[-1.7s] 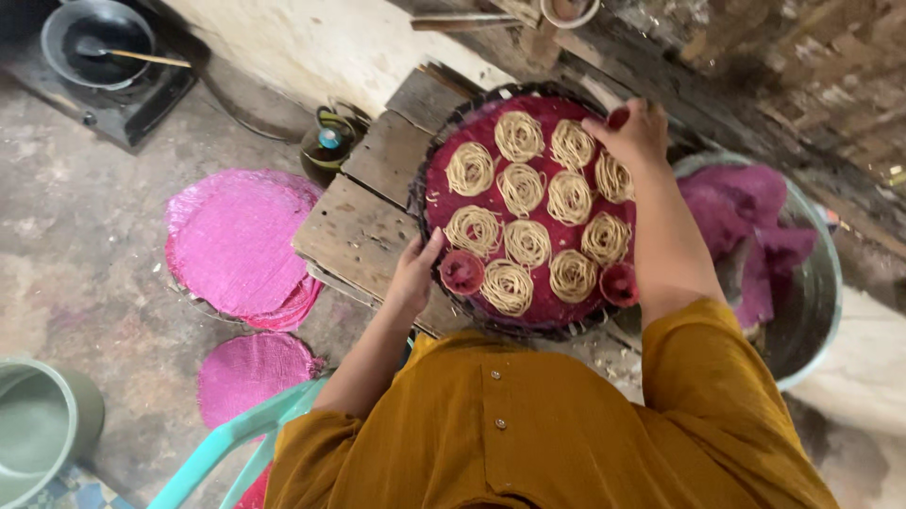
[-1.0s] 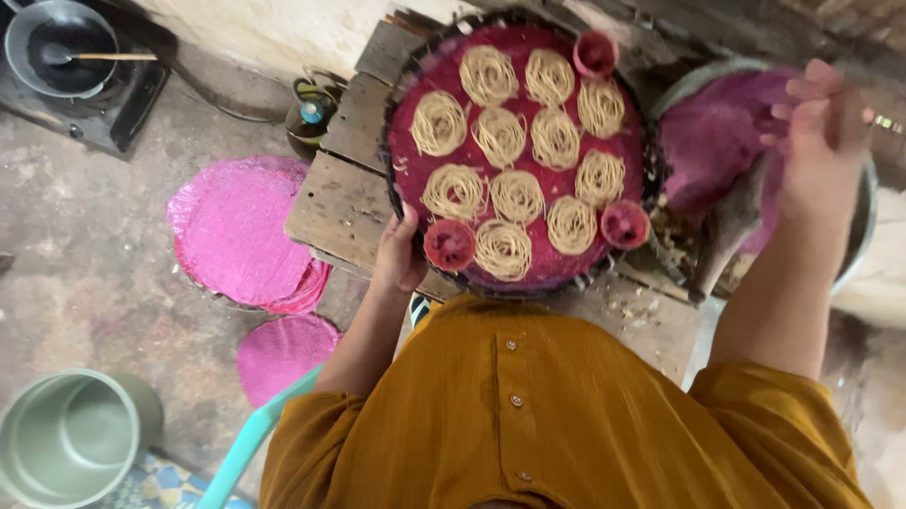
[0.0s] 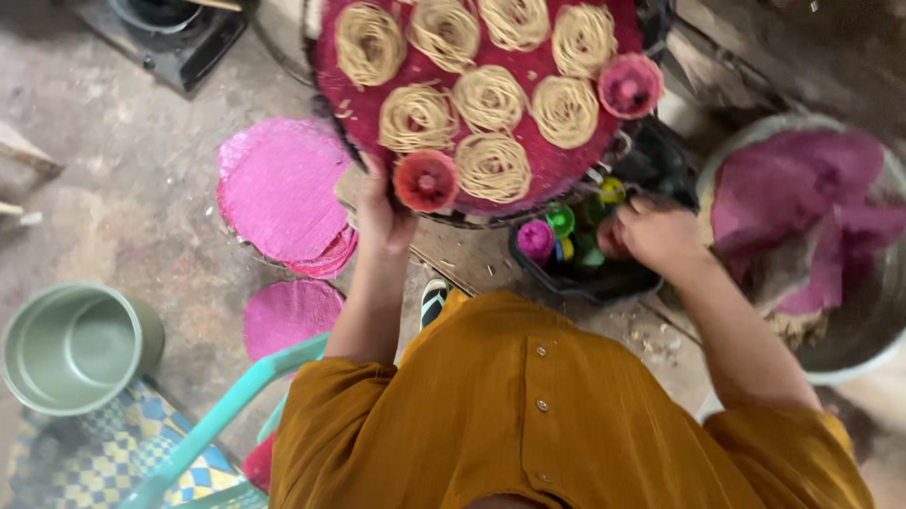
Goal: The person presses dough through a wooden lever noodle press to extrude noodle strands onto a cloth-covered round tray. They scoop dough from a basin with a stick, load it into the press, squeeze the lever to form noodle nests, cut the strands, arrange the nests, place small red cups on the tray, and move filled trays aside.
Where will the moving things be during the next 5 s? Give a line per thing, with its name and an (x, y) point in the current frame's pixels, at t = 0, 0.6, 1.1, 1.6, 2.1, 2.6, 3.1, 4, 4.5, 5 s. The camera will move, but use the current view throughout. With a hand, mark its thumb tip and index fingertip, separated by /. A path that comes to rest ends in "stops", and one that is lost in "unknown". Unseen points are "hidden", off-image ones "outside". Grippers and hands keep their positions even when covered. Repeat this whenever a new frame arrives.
round tray of noodle nests: (484, 78) (591, 113) (570, 48) outside outside outside (479, 5) (472, 79) (483, 82) (499, 104)
small orange-red cup: (614, 235) outside (410, 70) stops
black scalloped pot of cups: (602, 226) (602, 226) (602, 226) (602, 226) (602, 226) (602, 226) (602, 226) (600, 186) (610, 188) (625, 197)
left hand: (367, 154)/(392, 138) (460, 176)/(486, 164) (441, 138)/(469, 121) (396, 1)/outside (382, 5)/outside (395, 15)/outside (433, 69)/(441, 54) (441, 131)/(444, 117) (455, 126)/(453, 132) (520, 189)/(516, 179)
right hand: (618, 224)/(626, 220) outside outside (632, 124)/(686, 30) (553, 41)/(564, 11) outside (618, 39)/(627, 26) (613, 82)/(627, 96) (639, 62)/(654, 79) (692, 175)/(716, 140)

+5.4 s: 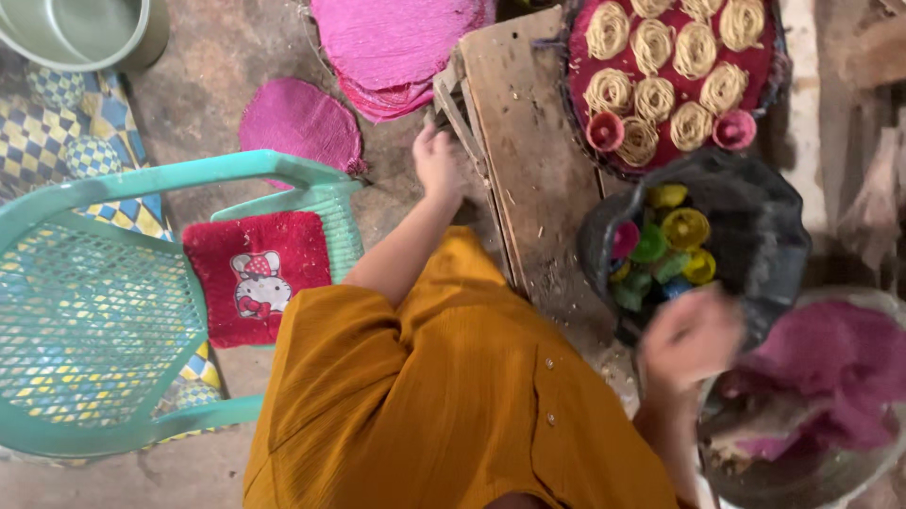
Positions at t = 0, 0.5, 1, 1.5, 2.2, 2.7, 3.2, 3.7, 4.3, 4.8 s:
black lattice tray: hidden (484, 114) (520, 116) (515, 113) (455, 199) (341, 124) (642, 215) (663, 276) stops
left hand: (446, 123)/(436, 114) (492, 147)/(491, 142) (485, 145)/(484, 150) (490, 117)/(486, 120) (405, 206)/(399, 191) (281, 207)/(265, 180) (494, 195)/(504, 166) (483, 148)/(490, 139) (350, 49)/(351, 48) (376, 71)/(375, 89)
right hand: (680, 300)/(697, 290) (510, 294)/(526, 273) (557, 325)/(569, 315) (533, 301)/(544, 289) (508, 293)/(521, 275) (505, 305)/(521, 283) (507, 343)/(518, 324) (496, 293)/(502, 273) (463, 170)/(493, 148) (477, 224)/(515, 204)

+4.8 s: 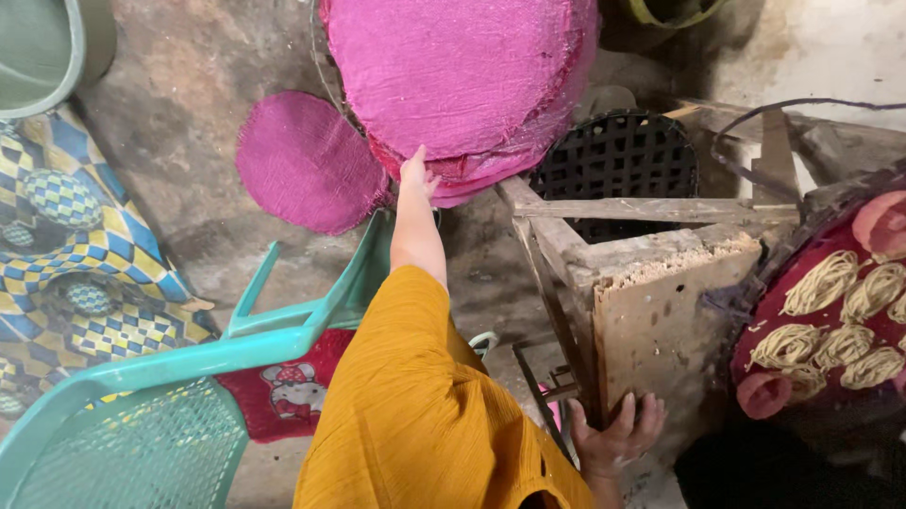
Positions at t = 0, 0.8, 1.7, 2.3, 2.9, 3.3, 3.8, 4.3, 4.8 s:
round dark red cloth: (425, 170) (438, 173) (463, 196) (476, 205) (469, 212) (495, 275) outside outside outside
round pink cloth: (456, 78) (456, 78) (464, 145) (476, 131) (446, 195) stops
left hand: (428, 122)/(421, 131) (448, 142)/(429, 140) (460, 161)/(468, 180) (518, 133)/(509, 157) (583, 142)/(533, 148) (642, 228)/(591, 232) unknown
right hand: (572, 397)/(630, 391) (567, 398)/(629, 395) (567, 382)/(634, 380) (568, 398)/(649, 396) (556, 476)/(611, 447) (553, 506)/(582, 486) outside outside outside

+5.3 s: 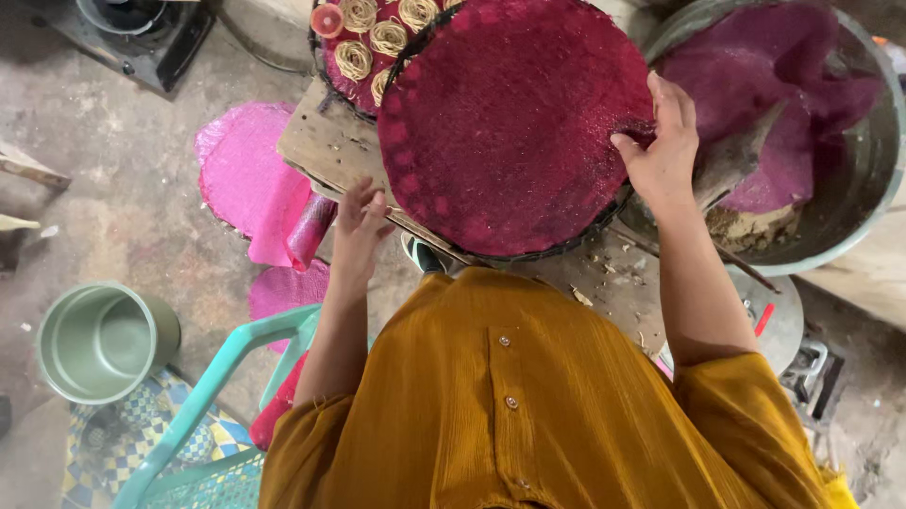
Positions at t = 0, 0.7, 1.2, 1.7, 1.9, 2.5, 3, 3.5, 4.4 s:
wooden lever noodle press: (733, 158) (714, 173) (735, 159) (600, 165) (587, 149) (603, 167) (592, 176) (590, 185) (565, 124)
left hand: (381, 199)/(373, 184) (396, 172)/(369, 135) (475, 11)/(540, 12) unknown
right hand: (615, 138)/(654, 75) (676, 203)/(719, 201) (732, 291)/(699, 247) (689, 222)/(649, 259) (664, 204)/(643, 244) (685, 249)/(683, 263) (681, 267)/(676, 263) (663, 277)/(661, 285) (632, 213)/(613, 213)

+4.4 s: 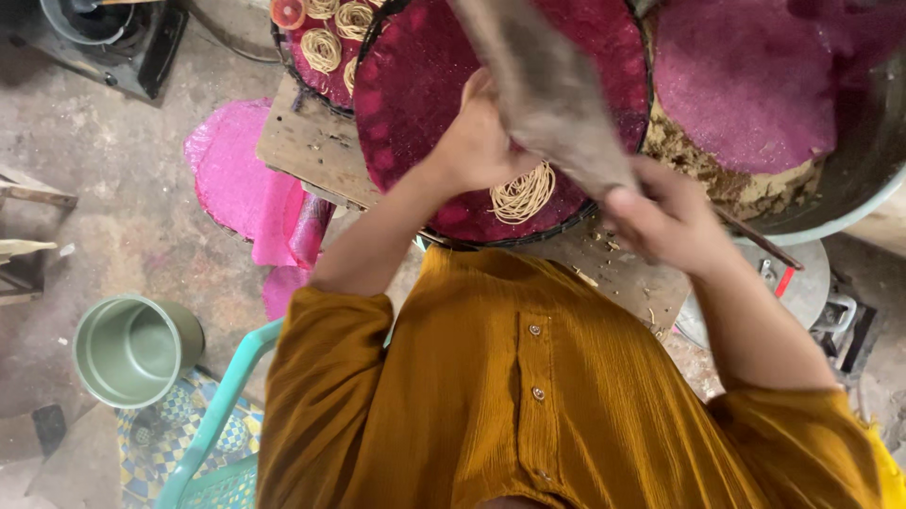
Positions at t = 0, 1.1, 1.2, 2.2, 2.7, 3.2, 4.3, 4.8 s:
wooden lever noodle press: (545, 99) (594, 85) (667, 85) (617, 116) (591, 61) (509, 120) (573, 130) (690, 169)
dark wooden stick: (757, 238) (757, 238) (757, 238) (757, 238) (784, 220) (802, 209) (813, 219) outside
lump of dough: hidden hidden hidden hidden hidden hidden (708, 180) (800, 147)
left hand: (529, 144)/(524, 82) (583, 110)/(563, 87) (629, 112)/(610, 91) (667, 146)/(708, 125) (631, 122)/(658, 56) (558, 167)/(574, 127) (589, 173)/(615, 119) (689, 159)/(698, 139)
right hand: (623, 193)/(606, 192) (663, 62)/(669, 2) (709, 49)/outside outside (697, 231)/(709, 241) (740, 201)/(740, 204) (812, 225)/(798, 217) outside

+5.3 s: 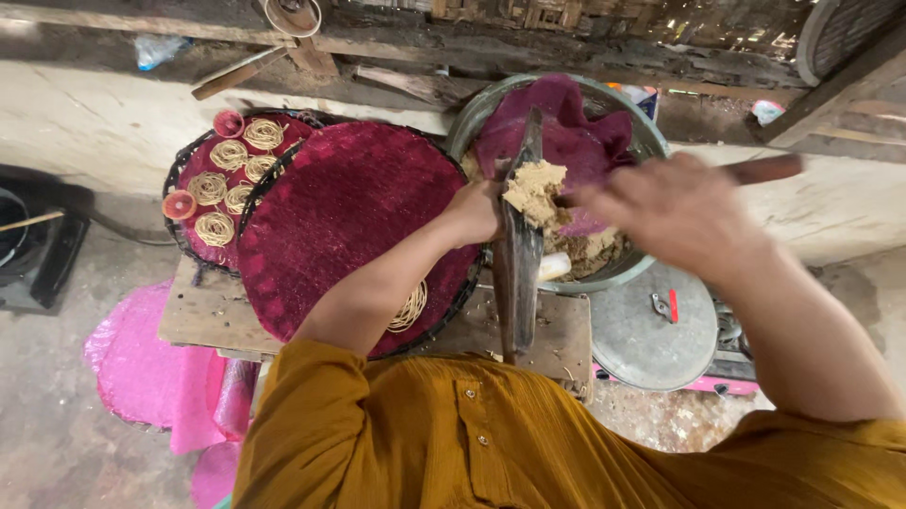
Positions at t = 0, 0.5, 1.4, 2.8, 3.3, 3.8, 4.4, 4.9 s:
wooden lever noodle press: (521, 233) (526, 237) (532, 240) (526, 236) (513, 208) (527, 210) (539, 227) (421, 176)
dark wooden stick: (687, 181) (696, 157) (671, 160) (696, 162) (625, 175) (629, 202) (619, 233) (632, 255)
lump of dough: (537, 194) (544, 207) (548, 203) (541, 202) (516, 176) (533, 183) (553, 181) (420, 165)
left hand: (514, 210)/(511, 201) (521, 218)/(517, 215) (521, 223)/(514, 216) (511, 224)/(507, 209) (515, 192)/(509, 179) (528, 206)/(514, 176) (531, 215)/(527, 209) (457, 202)/(459, 162)
right hand: (634, 192)/(599, 184) (631, 186)/(625, 176) (618, 186)/(603, 184) (634, 185)/(623, 182) (643, 208)/(644, 200) (628, 219)/(639, 214) (605, 229)/(616, 224) (599, 247)/(598, 243)

